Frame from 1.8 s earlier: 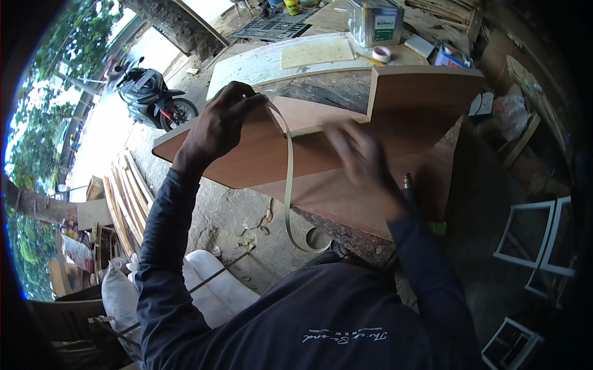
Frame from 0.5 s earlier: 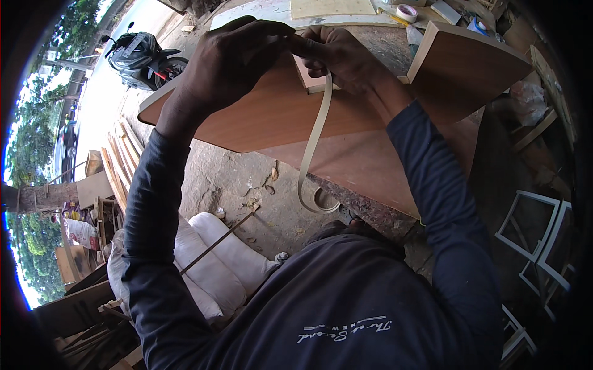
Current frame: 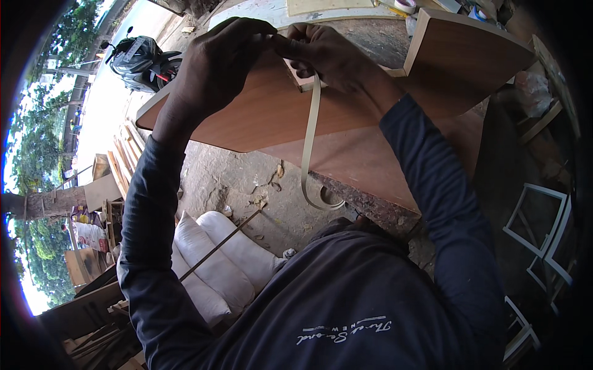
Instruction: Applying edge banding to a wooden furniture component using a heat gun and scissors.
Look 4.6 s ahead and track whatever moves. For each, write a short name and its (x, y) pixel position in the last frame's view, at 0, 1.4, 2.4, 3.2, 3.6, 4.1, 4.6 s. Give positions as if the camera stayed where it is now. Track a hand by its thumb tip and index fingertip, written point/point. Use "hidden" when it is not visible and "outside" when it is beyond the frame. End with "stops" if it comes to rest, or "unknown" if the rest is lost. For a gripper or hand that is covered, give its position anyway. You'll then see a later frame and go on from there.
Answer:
cream edge banding strip: (310, 129) (336, 144) (345, 150) (360, 144) (405, 148) (383, 136) (383, 142)
left hand: (265, 43)/(269, 31) (265, 45)/(251, 41) (274, 49)/(265, 44) (286, 80)/(279, 86) (282, 83)/(275, 86) (290, 84)/(280, 85) (281, 89)/(284, 90)
right hand: (274, 44)/(287, 56) (283, 58)/(278, 61) (306, 92)/(289, 82) (349, 101)/(328, 81) (356, 82)/(332, 74) (322, 80)/(310, 81) (325, 83)/(318, 77)

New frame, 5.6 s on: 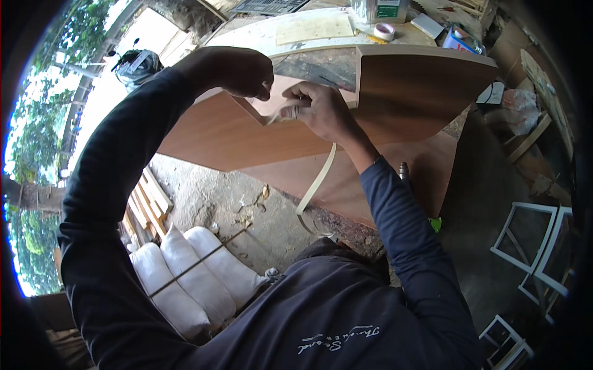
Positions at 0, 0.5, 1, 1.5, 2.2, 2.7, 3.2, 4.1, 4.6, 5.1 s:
cream edge banding strip: (331, 157) (342, 156) (340, 143) (362, 143) (369, 143) (382, 127) (340, 166) (350, 170) (348, 165) (350, 165)
green heat gun: (410, 192) (407, 207) (405, 215) (409, 215) (407, 253) (368, 211) (320, 121) (317, 98) (310, 103) (320, 107)
left hand: (264, 101)/(263, 92) (297, 104)/(302, 101) (330, 108)/(323, 104) (337, 125)/(337, 121) (342, 115)/(349, 119) (340, 98)/(344, 98) (334, 92)/(336, 91) (329, 83)/(357, 81) (328, 85)/(351, 88) (340, 86)/(354, 87)
right hand: (286, 112)/(290, 95) (311, 109)/(313, 85) (432, 237)/(428, 216) (415, 246)/(420, 225) (382, 285)/(383, 265) (345, 266)/(335, 250) (312, 181)/(331, 172) (314, 152)/(326, 177) (302, 155)/(315, 171) (313, 161)/(325, 170)

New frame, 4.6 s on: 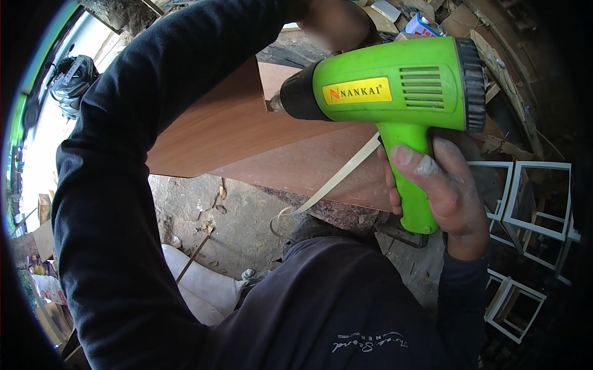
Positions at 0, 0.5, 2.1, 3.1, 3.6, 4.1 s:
cream edge banding strip: (367, 150) (370, 149) (389, 104) (382, 93) (390, 90) (345, 89)
green heat gun: (389, 86) (391, 92) (373, 148) stops
left hand: (346, 66)/(363, 71) (361, 68)/(368, 70) (344, 64)/(339, 61) (340, 54)/(341, 53) (352, 62)/(353, 61) (315, 62)/(315, 63)
right hand: (399, 145)/(391, 160) (408, 150)/(394, 158) (279, 163)/(287, 124) (291, 102)/(300, 100) (284, 103)/(283, 87) (256, 106)/(251, 108)

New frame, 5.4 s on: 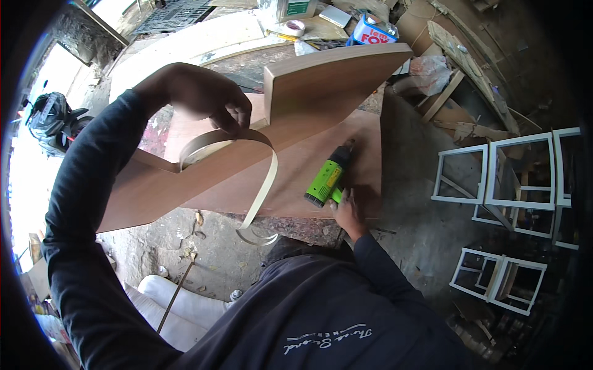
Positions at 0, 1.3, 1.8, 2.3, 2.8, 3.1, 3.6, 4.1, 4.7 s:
cream edge banding strip: (274, 162) (262, 181) (261, 186) (270, 174) (268, 179) (265, 128) (278, 142) (275, 161) (330, 173)
green heat gun: (327, 179) (232, 156) (224, 165) (219, 164) (222, 173) (271, 197) (377, 239) (330, 186) (323, 194)
left hand: (233, 136)/(237, 132) (249, 124)/(261, 119) (255, 123)/(264, 118) (254, 122)/(261, 117) (250, 124)/(257, 120) (253, 132)/(261, 123) (245, 125)/(251, 121) (238, 150)/(245, 138) (244, 142)/(250, 128)
right hand: (330, 203)/(346, 188) (288, 191)/(276, 198) (273, 189)/(270, 204) (267, 202)/(265, 208) (270, 207)/(266, 210) (309, 242)/(303, 233) (389, 272)/(396, 242) (337, 210)/(348, 191) (309, 134)/(316, 132)

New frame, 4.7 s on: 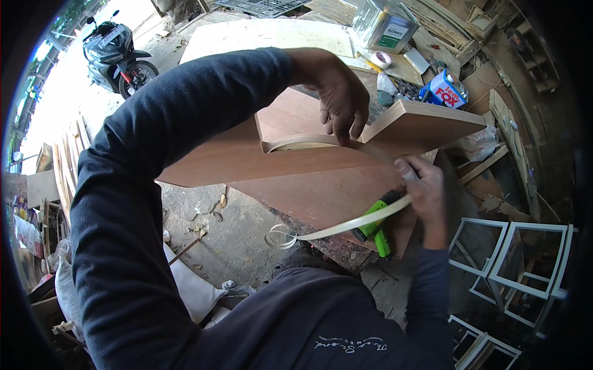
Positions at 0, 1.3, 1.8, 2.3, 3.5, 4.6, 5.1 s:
cream edge banding strip: (400, 202) (442, 151) (439, 153) (439, 155) (420, 181) (422, 179) (431, 179)
left hand: (341, 148)/(344, 137) (281, 177)/(279, 153) (306, 176)/(292, 148) (279, 147)/(285, 131) (294, 176)/(308, 152) (308, 163)/(325, 149) (344, 170)/(352, 145)
right hand: (397, 163)/(397, 163) (396, 116)/(396, 110) (389, 119)/(391, 116) (386, 113)/(391, 110) (384, 128)/(383, 125) (377, 129)/(379, 126) (373, 130)/(373, 125)

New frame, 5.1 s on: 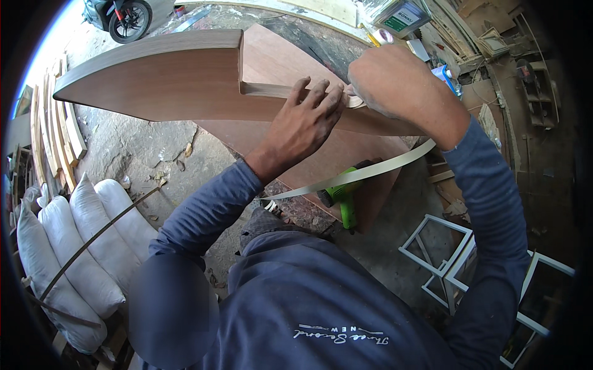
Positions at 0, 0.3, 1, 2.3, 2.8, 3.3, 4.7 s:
cream edge banding strip: (422, 149) (422, 142) (414, 133) (407, 151) (394, 131) (366, 125) (281, 113)
green heat gun: (343, 187) (343, 187) (343, 187) (343, 187) (341, 178) (333, 175) (331, 177)
left hand: (328, 119)/(343, 96) (335, 111)/(345, 94) (335, 95)/(348, 92) (332, 94)/(344, 80) (323, 104)/(346, 85) (317, 94)/(340, 75) (238, 89)/(251, 65)
right hand: (370, 82)/(371, 79) (377, 83)/(375, 75) (369, 80)/(373, 69) (425, 72)/(432, 52) (344, 200)/(355, 192) (325, 201)/(344, 190) (332, 200)/(351, 193)

